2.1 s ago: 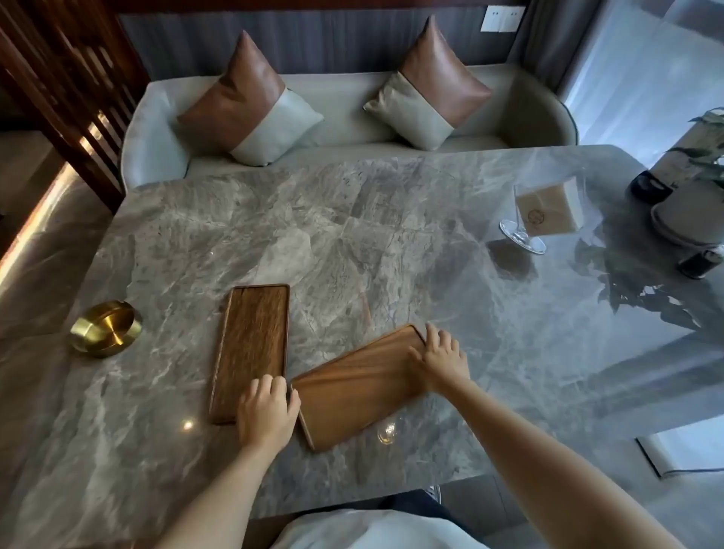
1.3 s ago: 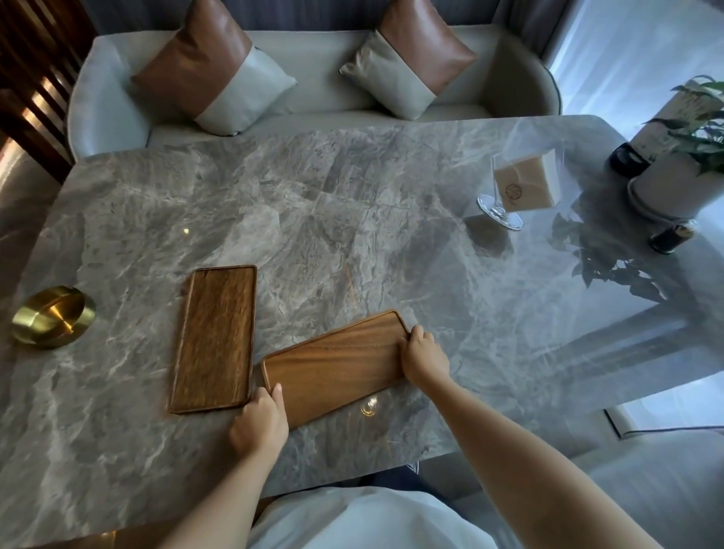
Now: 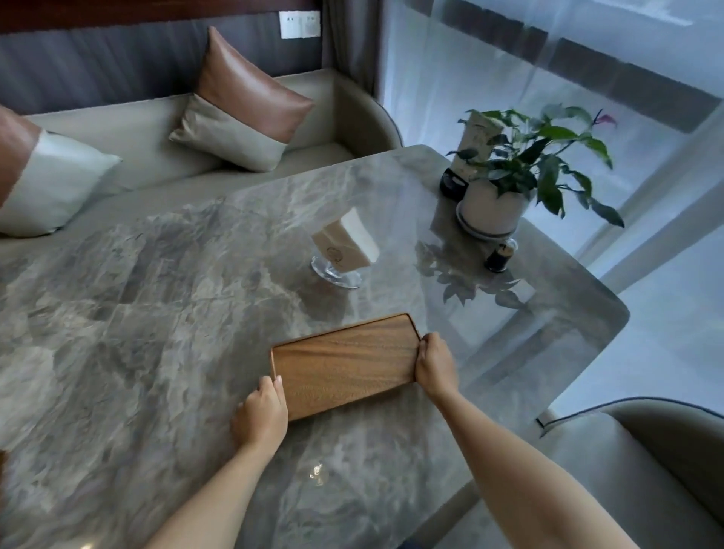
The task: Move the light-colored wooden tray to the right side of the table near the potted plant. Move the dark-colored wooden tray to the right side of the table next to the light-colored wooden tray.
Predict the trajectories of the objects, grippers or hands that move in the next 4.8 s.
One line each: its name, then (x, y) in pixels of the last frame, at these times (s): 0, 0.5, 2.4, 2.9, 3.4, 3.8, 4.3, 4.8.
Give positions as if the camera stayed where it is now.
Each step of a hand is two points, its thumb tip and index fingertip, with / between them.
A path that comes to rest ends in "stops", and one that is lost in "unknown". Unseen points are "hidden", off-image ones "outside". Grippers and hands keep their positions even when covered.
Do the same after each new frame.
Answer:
light wooden tray: (345, 366) (423, 315) (404, 238) (401, 228) stops
left hand: (276, 375)/(271, 395) (365, 326)/(355, 342) (365, 266)/(352, 274) (363, 237)/(349, 241) (384, 272)/(367, 264) (355, 364)/(342, 353) (175, 429)/(137, 406) outside
right hand: (426, 339)/(422, 350) (488, 291)/(484, 300) (434, 241)/(449, 227) (429, 233)/(445, 221) (426, 238)/(440, 220) (393, 286)/(410, 265) (245, 386)/(265, 344) outside/(0, 466)

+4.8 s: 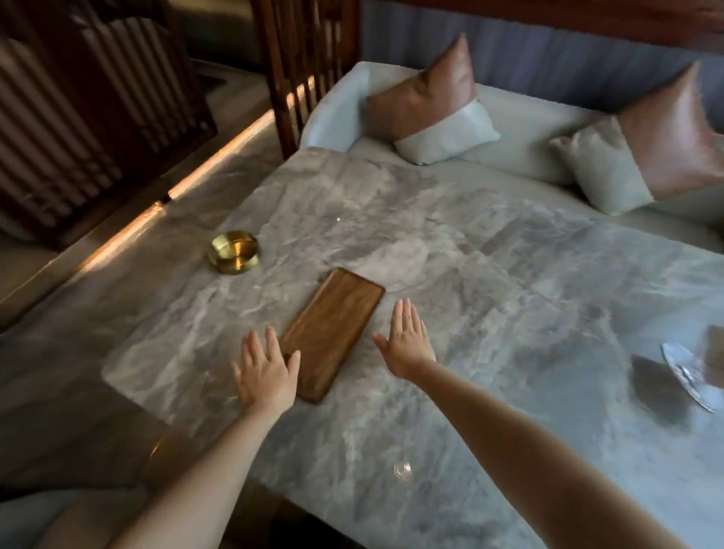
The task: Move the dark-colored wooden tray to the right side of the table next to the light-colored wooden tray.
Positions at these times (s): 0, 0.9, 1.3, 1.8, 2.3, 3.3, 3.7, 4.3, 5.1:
dark wooden tray: (330, 333) (327, 331) (354, 345) (485, 394) (694, 475) outside outside outside outside
left hand: (293, 350)/(265, 327) (283, 366)/(265, 377) (297, 358)/(286, 368) (414, 374)/(407, 376) (607, 419)/(591, 417) outside outside outside (707, 356)/(710, 289)
right hand: (373, 329)/(400, 301) (359, 300)/(378, 280) (413, 319)/(429, 312) (569, 403)/(576, 405) outside outside outside outside outside

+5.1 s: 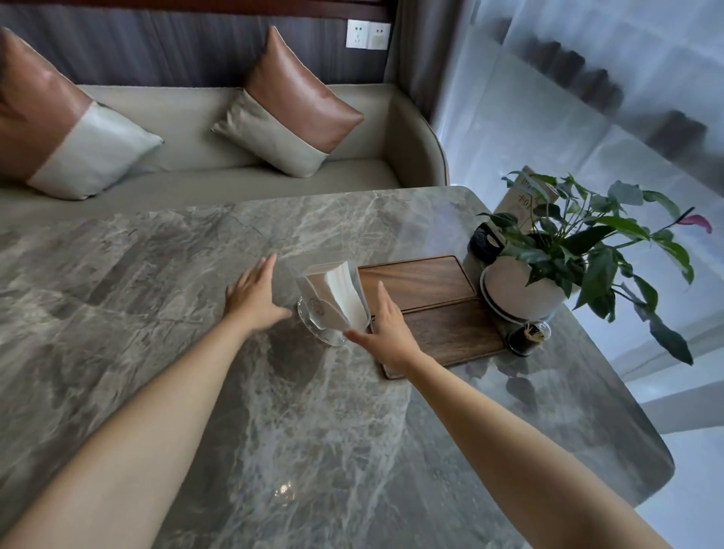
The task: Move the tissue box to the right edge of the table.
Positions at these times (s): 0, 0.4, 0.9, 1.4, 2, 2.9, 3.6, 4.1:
clear acrylic tissue holder: (333, 299) (336, 301) (328, 305) (348, 332) (442, 378) (647, 404) (662, 392) (662, 394)
left hand: (291, 312)/(271, 251) (297, 295)/(325, 240) (294, 300)/(311, 267) (310, 333)/(327, 295) (402, 382)/(422, 342) (618, 390)/(641, 357) (634, 365)/(669, 340) (636, 358)/(666, 340)
right hand: (342, 330)/(379, 281) (335, 334)/(372, 285) (338, 331)/(361, 294) (356, 365)/(382, 323) (459, 424)/(488, 379) (677, 453)/(710, 421) (685, 431)/outside (689, 433)/outside

